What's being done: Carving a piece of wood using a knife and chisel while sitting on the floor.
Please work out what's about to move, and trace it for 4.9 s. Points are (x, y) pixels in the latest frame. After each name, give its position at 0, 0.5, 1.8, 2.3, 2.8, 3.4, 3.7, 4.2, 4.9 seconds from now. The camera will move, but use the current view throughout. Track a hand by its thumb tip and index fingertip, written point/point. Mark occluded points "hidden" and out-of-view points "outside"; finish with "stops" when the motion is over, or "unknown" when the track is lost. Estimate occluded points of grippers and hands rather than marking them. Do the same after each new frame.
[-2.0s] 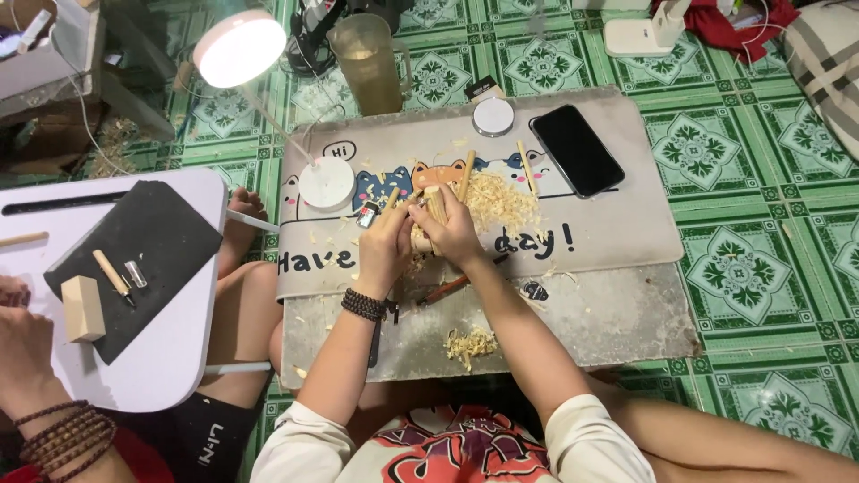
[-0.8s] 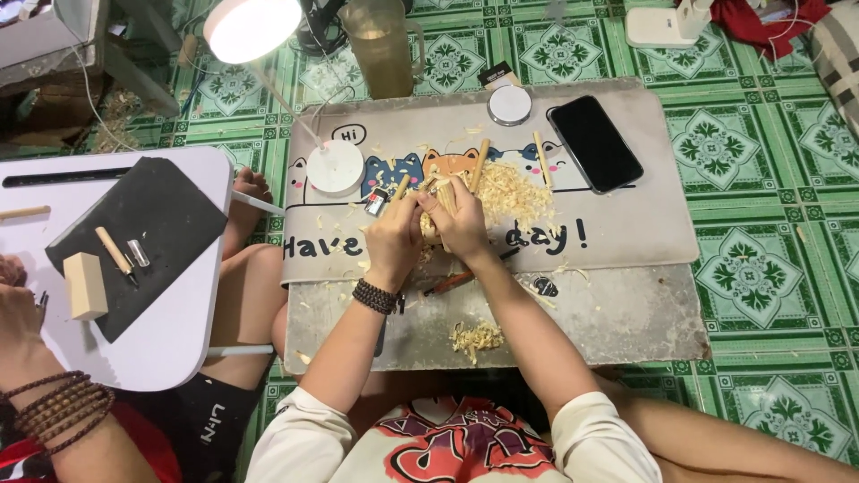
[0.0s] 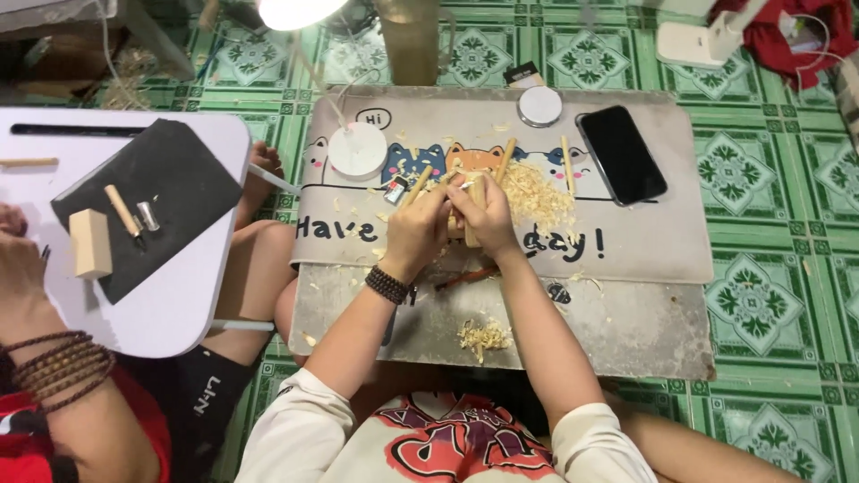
left hand: (459, 198)/(460, 183) (456, 200)/(454, 186) (452, 201)/(454, 187) (457, 201)/(457, 200) (449, 199)/(453, 190) (448, 196)/(449, 187) (449, 196)/(448, 186) (437, 201)/(448, 175) (439, 198)/(444, 187)

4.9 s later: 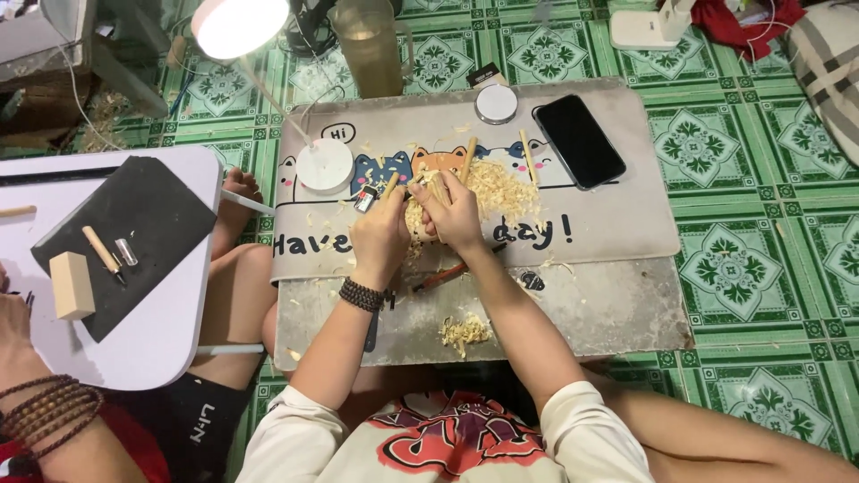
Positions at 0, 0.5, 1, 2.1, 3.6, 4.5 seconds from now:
small light wood block: (438, 192) (437, 193) (440, 200) (434, 193) (416, 201) (417, 202)
wooden-handled carving knife: (404, 199) (407, 196) (405, 200) (404, 194) (393, 203) (380, 211)
left hand: (404, 200)/(408, 188) (411, 203)/(411, 202) (410, 201)/(414, 194) (406, 202)/(410, 189) (406, 199)/(401, 190) (390, 194)/(387, 194)
right hand: (414, 185)/(426, 197) (417, 181)/(423, 197) (414, 189)/(423, 202) (405, 190)/(423, 204) (400, 222)/(404, 194) (395, 208)/(405, 194)

